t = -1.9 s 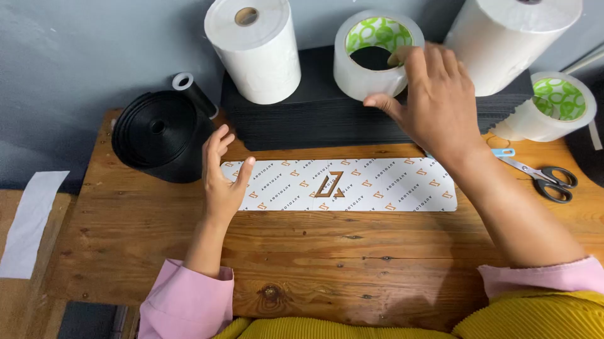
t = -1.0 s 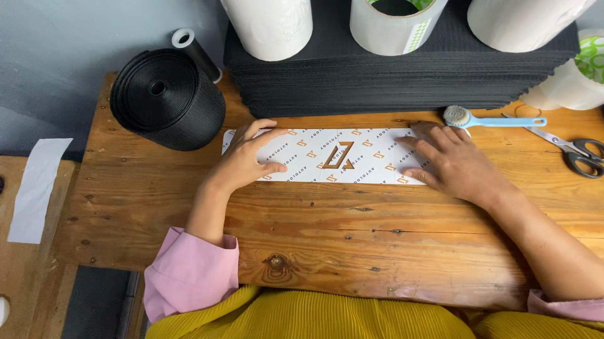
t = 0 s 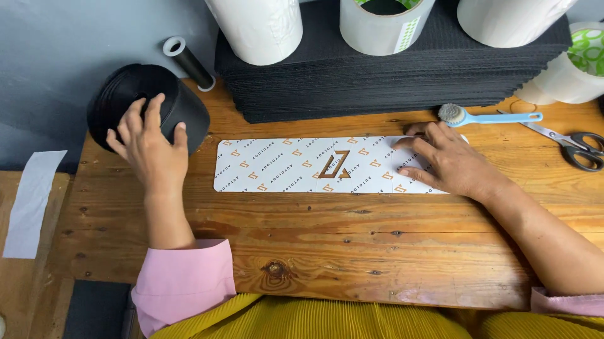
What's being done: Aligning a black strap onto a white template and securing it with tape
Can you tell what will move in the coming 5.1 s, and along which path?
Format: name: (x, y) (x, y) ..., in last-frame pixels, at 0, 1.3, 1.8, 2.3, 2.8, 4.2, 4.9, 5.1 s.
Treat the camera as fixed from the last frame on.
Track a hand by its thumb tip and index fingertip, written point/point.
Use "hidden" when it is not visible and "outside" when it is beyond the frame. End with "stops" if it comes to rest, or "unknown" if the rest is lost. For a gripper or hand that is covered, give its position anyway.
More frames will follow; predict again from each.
white printed template strip: (342, 166) (357, 149) (356, 151) (360, 151) (362, 169) hidden (423, 169) (398, 170)
roll of black strap: (146, 111) (162, 154) (168, 172) (159, 182) (156, 185) (178, 178) (181, 178) (185, 178)
left hand: (181, 128)/(162, 99) (209, 106)/(170, 77) (199, 155)/(212, 150) (204, 203)/(224, 204) (298, 160)/(288, 154) (291, 109)/(311, 96) (352, 143)/(352, 137) (357, 145)/(365, 139)
right hand: (404, 174)/(397, 147) (414, 160)/(407, 137) (412, 161)/(406, 137) (410, 159)/(409, 134) (403, 186)/(408, 138) unknown

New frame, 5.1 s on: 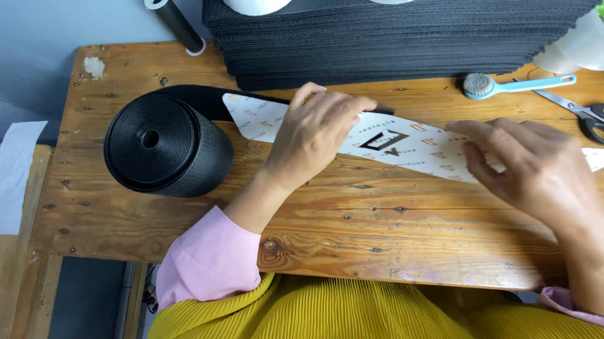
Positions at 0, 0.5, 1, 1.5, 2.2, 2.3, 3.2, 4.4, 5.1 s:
white printed template strip: (401, 142) (400, 161) (414, 148) (417, 140) (404, 140) (397, 136) (382, 141) (353, 140) (353, 122)
roll of black strap: (164, 144) (170, 142) (167, 144) (153, 153) (153, 148) stops
left hand: (358, 113)/(367, 105) (391, 151)/(425, 145) (233, 94)/(227, 64) (230, 134)/(222, 88) (224, 107)/(251, 102) (223, 104)/(252, 92) (289, 113)/(284, 104) (275, 108)/(264, 87) (271, 103)/(259, 106)
right hand: (471, 137)/(455, 126) (419, 158)/(430, 133) (431, 147)/(480, 161) (440, 137)/(498, 152) (475, 140)/(480, 131) (471, 137)/(486, 136) (457, 150)/(495, 148) (465, 157)/(479, 132) (461, 139)/(493, 131)

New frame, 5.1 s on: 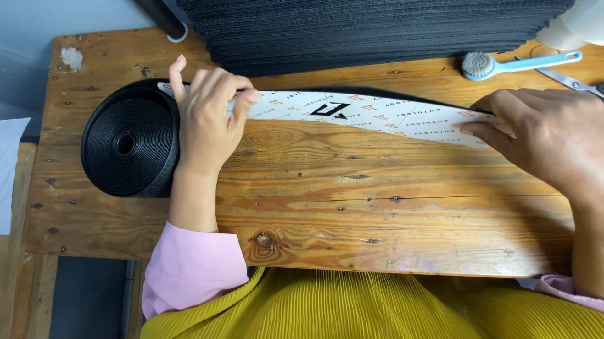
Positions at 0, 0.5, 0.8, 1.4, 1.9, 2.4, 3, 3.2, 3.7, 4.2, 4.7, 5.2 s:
white printed template strip: (347, 110) (342, 122) (350, 122) (348, 131) (348, 130) (328, 106) (331, 101) (331, 102) (333, 103) (334, 102) (334, 101) (334, 97)
roll of black strap: (134, 143) (138, 144) (145, 145) (147, 146) (148, 146) (146, 144) (145, 145) (144, 144) (145, 145) (145, 144) (144, 144) (140, 143)
left hand: (258, 93)/(247, 96) (298, 105)/(278, 92) (357, 119)/(342, 100) (342, 113)/(354, 112) (335, 107)/(360, 113) (315, 92)/(304, 88) (296, 85)/(280, 85) (297, 87)/(276, 88) (297, 90)/(276, 94) (297, 88)/(276, 93) (295, 85)/(282, 82) (284, 79)/(275, 72)
right hand: (462, 124)/(496, 115) (461, 143)/(504, 121) (466, 151)/(479, 118) (470, 140)/(487, 124) (459, 124)/(461, 115) (455, 121)/(487, 115) (463, 117)/(475, 110) (470, 117)/(467, 124) (472, 110)/(475, 116) (472, 111)/(472, 120) (473, 110)/(485, 123) (477, 110)/(482, 117)

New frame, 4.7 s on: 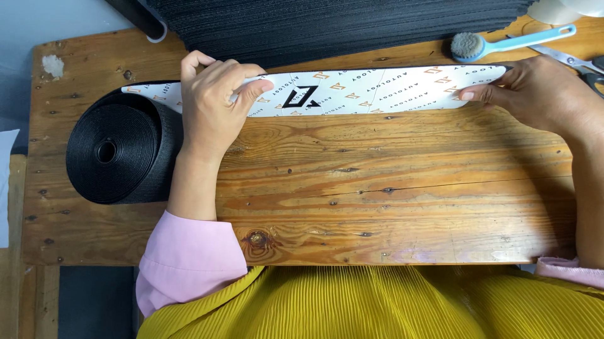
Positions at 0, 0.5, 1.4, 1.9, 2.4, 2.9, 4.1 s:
white printed template strip: (318, 94) (318, 90) (329, 90) (342, 77) (348, 73) (341, 76) (334, 86)
roll of black strap: (124, 152) (120, 151) (99, 147) (92, 137) (76, 138) (68, 134) (68, 140)
left hand: (273, 80)/(260, 79) (262, 75)/(253, 69) (207, 75)/(212, 76) (84, 72)/(95, 46) (108, 74)/(103, 47) (178, 79)/(163, 75) (143, 71)/(160, 68)
right hand: (464, 95)/(477, 107) (468, 93)/(474, 101) (480, 88)/(489, 89) (494, 83)/(487, 66) (497, 78)/(489, 61) (502, 77)/(493, 59) (485, 92)/(481, 79)

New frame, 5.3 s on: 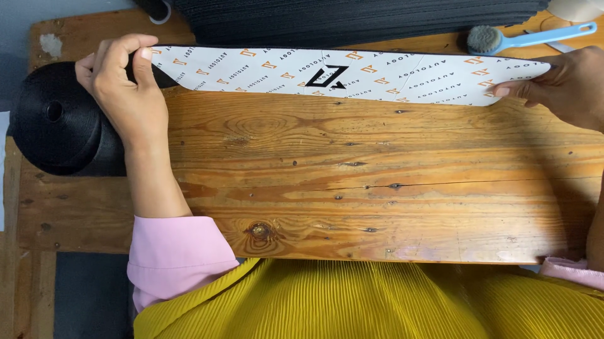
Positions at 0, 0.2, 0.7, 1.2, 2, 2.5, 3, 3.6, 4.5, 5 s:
white printed template strip: (345, 75) (345, 76) (345, 75) (344, 76) (343, 73) (352, 63) (347, 61) (348, 59) (342, 60) (337, 63)
roll of black strap: (70, 120) (70, 119) (69, 120) (90, 120) (89, 120) (82, 120) (69, 116) (68, 116) (72, 118) (75, 118)
left hand: (144, 48)/(155, 43) (142, 49)/(154, 46) (143, 48)/(158, 41) (261, 51)/(261, 14) (328, 62)/(306, 54) (217, 43)/(204, 37) (169, 44)/(167, 34) (153, 35)/(160, 25) (149, 36)/(157, 22) (144, 37)/(153, 24)
right hand: (503, 89)/(498, 78) (501, 91)/(496, 77) (502, 90)/(498, 76) (496, 90)/(502, 90) (500, 86)/(513, 93) (508, 80)/(511, 76) (506, 78)/(506, 68) (505, 79)/(505, 70) (497, 84)/(505, 86) (489, 90)/(510, 102)

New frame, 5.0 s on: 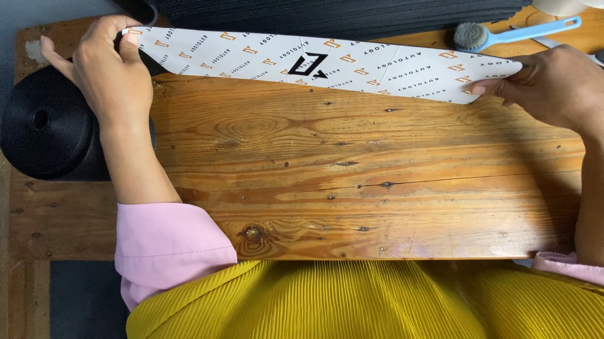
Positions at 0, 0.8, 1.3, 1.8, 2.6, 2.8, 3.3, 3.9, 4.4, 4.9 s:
white printed template strip: (325, 63) (324, 69) (321, 68) (316, 75) (298, 93) (296, 95) (304, 94) (307, 82) (306, 83) (304, 88)
roll of black strap: (58, 123) (74, 127) (92, 124) (89, 123) (70, 142) (69, 141) (65, 136) (53, 137) (58, 140) (68, 140)
left hand: (130, 41)/(138, 27) (348, 69)/(341, 34) (333, 55)/(299, 56) (328, 66)/(306, 54) (96, 142)/(73, 93) (100, 144)/(72, 95) (290, 89)/(285, 68) (242, 68)/(211, 68) (224, 66)/(206, 62) (269, 76)/(254, 75)
right hand: (476, 87)/(496, 99) (473, 88)/(496, 100) (460, 101)/(494, 117) (452, 105)/(494, 115) (447, 116)/(500, 124) (447, 117)/(468, 118) (451, 116)/(497, 125) (461, 112)/(480, 121) (452, 111)/(497, 128) (453, 112)/(481, 126)

